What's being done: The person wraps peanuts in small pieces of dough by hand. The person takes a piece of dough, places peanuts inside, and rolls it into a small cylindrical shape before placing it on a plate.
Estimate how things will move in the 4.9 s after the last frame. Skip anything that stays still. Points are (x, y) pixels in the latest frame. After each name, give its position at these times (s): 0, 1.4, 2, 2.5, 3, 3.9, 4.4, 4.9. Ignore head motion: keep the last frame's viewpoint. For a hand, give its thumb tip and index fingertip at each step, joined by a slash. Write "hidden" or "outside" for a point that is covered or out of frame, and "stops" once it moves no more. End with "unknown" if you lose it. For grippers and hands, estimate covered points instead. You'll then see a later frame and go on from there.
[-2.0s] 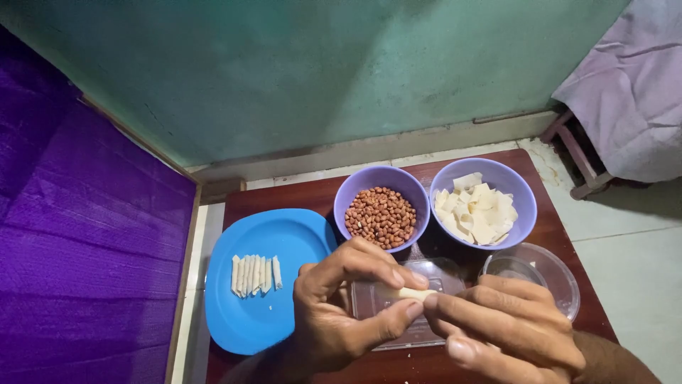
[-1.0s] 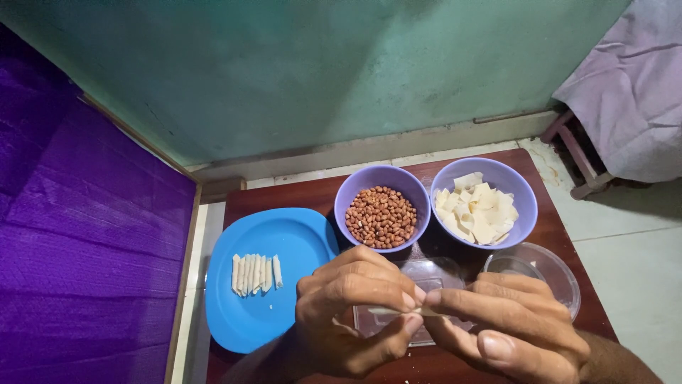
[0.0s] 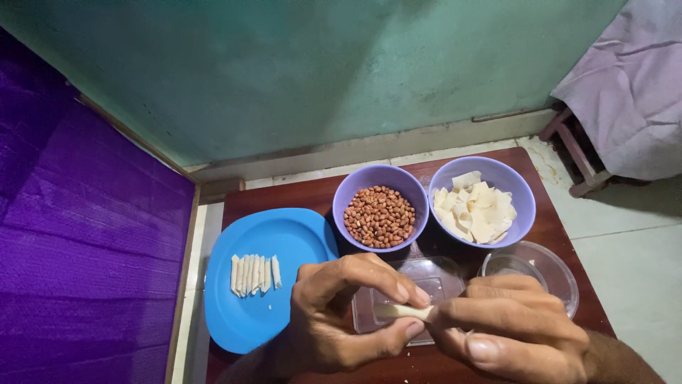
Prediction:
rolled dough cylinder: (409, 311) (413, 306) (410, 301) (412, 302) (408, 298) (395, 288) (404, 291) (409, 293)
left hand: (421, 327)/(402, 296) (418, 317)/(400, 293) (414, 313)/(393, 289) (417, 314)/(395, 290) (414, 312)/(392, 286) (410, 309)/(385, 265) (410, 304)/(388, 269) (414, 306)/(392, 268)
right hand: (439, 320)/(476, 344) (448, 334)/(472, 360) (438, 319)/(481, 346) (424, 302)/(483, 310) (438, 318)/(460, 326) (428, 335)/(489, 312) (574, 282)/(527, 246) (506, 288)/(530, 284)

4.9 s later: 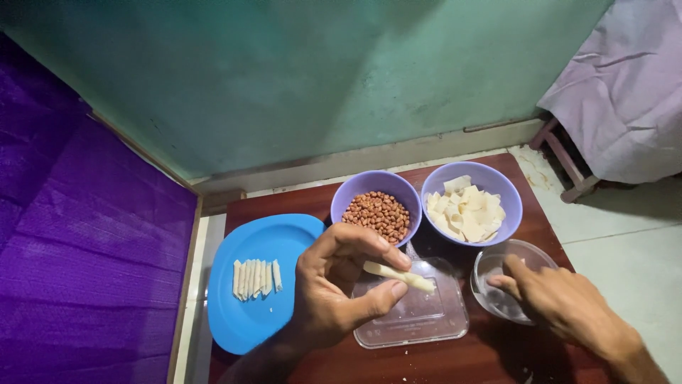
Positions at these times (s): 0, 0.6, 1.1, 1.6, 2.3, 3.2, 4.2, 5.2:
rolled dough cylinder: (399, 276) (402, 287) (399, 292) (399, 288) (392, 278) (386, 263) (394, 266) (393, 270)
left hand: (404, 289)/(383, 254) (407, 300)/(388, 244) (405, 306)/(381, 237) (402, 303)/(378, 233) (400, 293)/(370, 225) (396, 276)/(371, 228) (398, 279)/(379, 244) (399, 283)/(399, 270)
right hand: (497, 287)/(520, 283) (539, 329)/(490, 291) (472, 340)/(449, 298) (472, 340)/(447, 284) (474, 284)/(437, 215) (395, 296)/(424, 257) (412, 263)/(441, 256) (416, 283)/(440, 281)

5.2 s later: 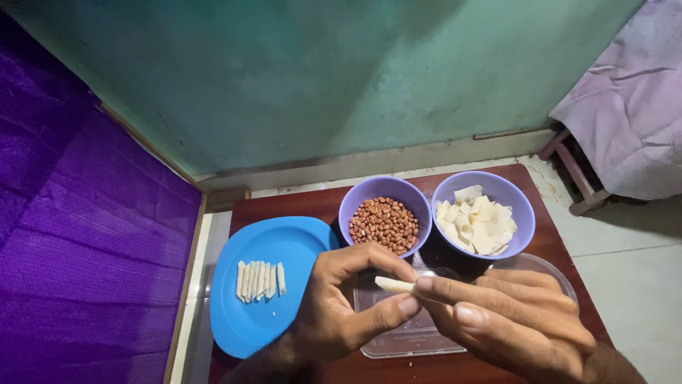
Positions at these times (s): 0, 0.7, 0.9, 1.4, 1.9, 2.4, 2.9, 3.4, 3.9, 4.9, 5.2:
rolled dough cylinder: (407, 287) (407, 281) (407, 281) (407, 279) (407, 279) (406, 279) (407, 278) (407, 276) (409, 276) (391, 283) (394, 283)
left hand: (414, 301)/(413, 286) (416, 289)/(412, 279) (416, 289)/(412, 279) (410, 288)/(406, 273) (414, 288)/(412, 276) (412, 286)/(410, 277) (413, 285)/(408, 276) (411, 284)/(409, 275) (408, 285)/(403, 271) (394, 298)/(382, 275) (398, 293)/(389, 278)
right hand: (430, 301)/(461, 305) (448, 325)/(461, 307) (470, 361)/(461, 315) (432, 294)/(469, 261) (421, 291)/(458, 289) (417, 299)/(472, 290) (425, 307)/(469, 307) (423, 286)/(469, 273) (418, 289)/(464, 251) (406, 291)/(440, 242) (410, 294)/(439, 230)

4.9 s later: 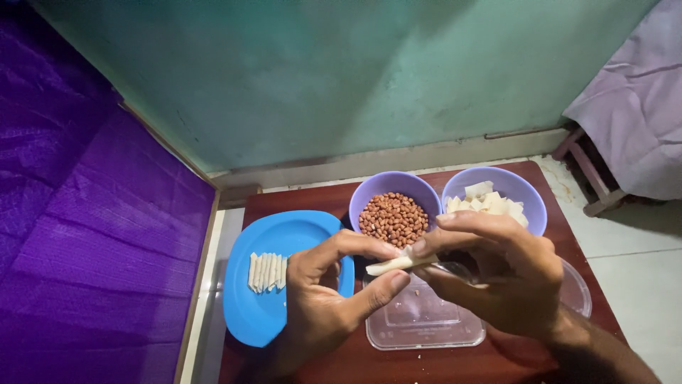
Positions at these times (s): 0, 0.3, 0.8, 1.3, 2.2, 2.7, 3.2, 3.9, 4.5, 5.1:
rolled dough cylinder: (401, 263) (404, 264) (406, 264) (402, 261) (410, 259) (386, 254) (298, 279) (289, 267) stops
left hand: (404, 278)/(392, 255) (407, 273)/(399, 258) (411, 272)/(403, 256) (406, 272)/(398, 257) (410, 274)/(402, 256) (321, 247)/(310, 225) (263, 286)/(258, 279) (283, 292)/(278, 285) (284, 284)/(278, 281) (283, 285)/(277, 281)
right hand: (415, 273)/(449, 224) (420, 276)/(448, 213) (418, 273)/(437, 228) (424, 284)/(437, 266) (415, 268)/(423, 248) (397, 263)/(405, 211) (306, 280)/(282, 264) (293, 269)/(269, 256) (286, 267)/(269, 248) (292, 267)/(278, 246)

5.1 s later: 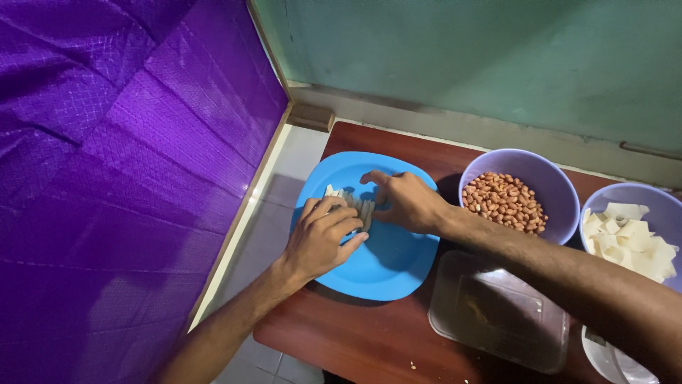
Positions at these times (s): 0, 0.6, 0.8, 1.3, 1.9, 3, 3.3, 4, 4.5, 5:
left hand: (365, 233)/(359, 226) (372, 236)/(362, 224) (375, 235)/(362, 222) (376, 234)/(362, 217) (378, 239)/(362, 221) (467, 228)/(430, 224) (527, 226)/(535, 200) (496, 223)/(529, 203) (500, 214)/(518, 207) (568, 221)/(571, 208)
right hand: (375, 216)/(366, 188) (375, 214)/(372, 199) (378, 213)/(371, 192) (384, 212)/(372, 187) (377, 213)/(373, 199) (556, 134)/(562, 137) outside (654, 259)/(630, 223) (647, 252)/(628, 239) (641, 248)/(630, 234)

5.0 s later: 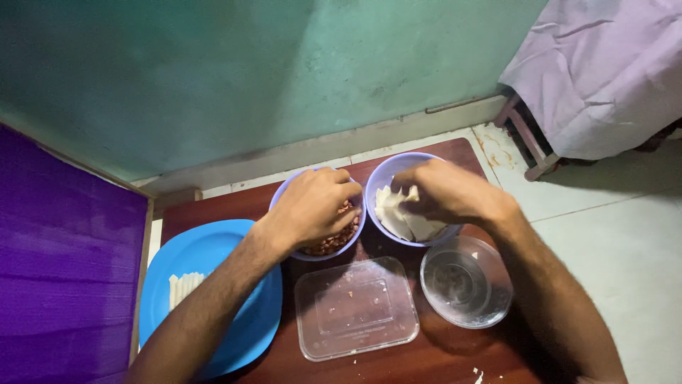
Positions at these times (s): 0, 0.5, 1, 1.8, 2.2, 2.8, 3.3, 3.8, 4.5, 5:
flat square dough piece: hidden hidden (410, 194) (414, 174) (407, 167) (403, 167) (393, 174) (381, 170) hidden hidden
small flat dough piece: hidden hidden hidden hidden hidden hidden hidden hidden (425, 185) (412, 176)
left hand: (354, 213)/(352, 200) (367, 212)/(364, 199) (395, 212)/(398, 174) (409, 191)/(406, 184) (413, 184)/(409, 178) (415, 188)/(409, 181) (392, 187)/(387, 182) (376, 176)/(372, 173) (392, 201)/(389, 193) (406, 189)/(412, 154)
right hand: (409, 208)/(401, 200) (411, 218)/(403, 207) (413, 182)/(403, 177) (420, 159)/(412, 154) (415, 177)/(407, 143) (411, 177)/(405, 150) (424, 164)/(416, 161) (400, 226)/(388, 214) (425, 191)/(425, 187) (417, 172)/(413, 167)

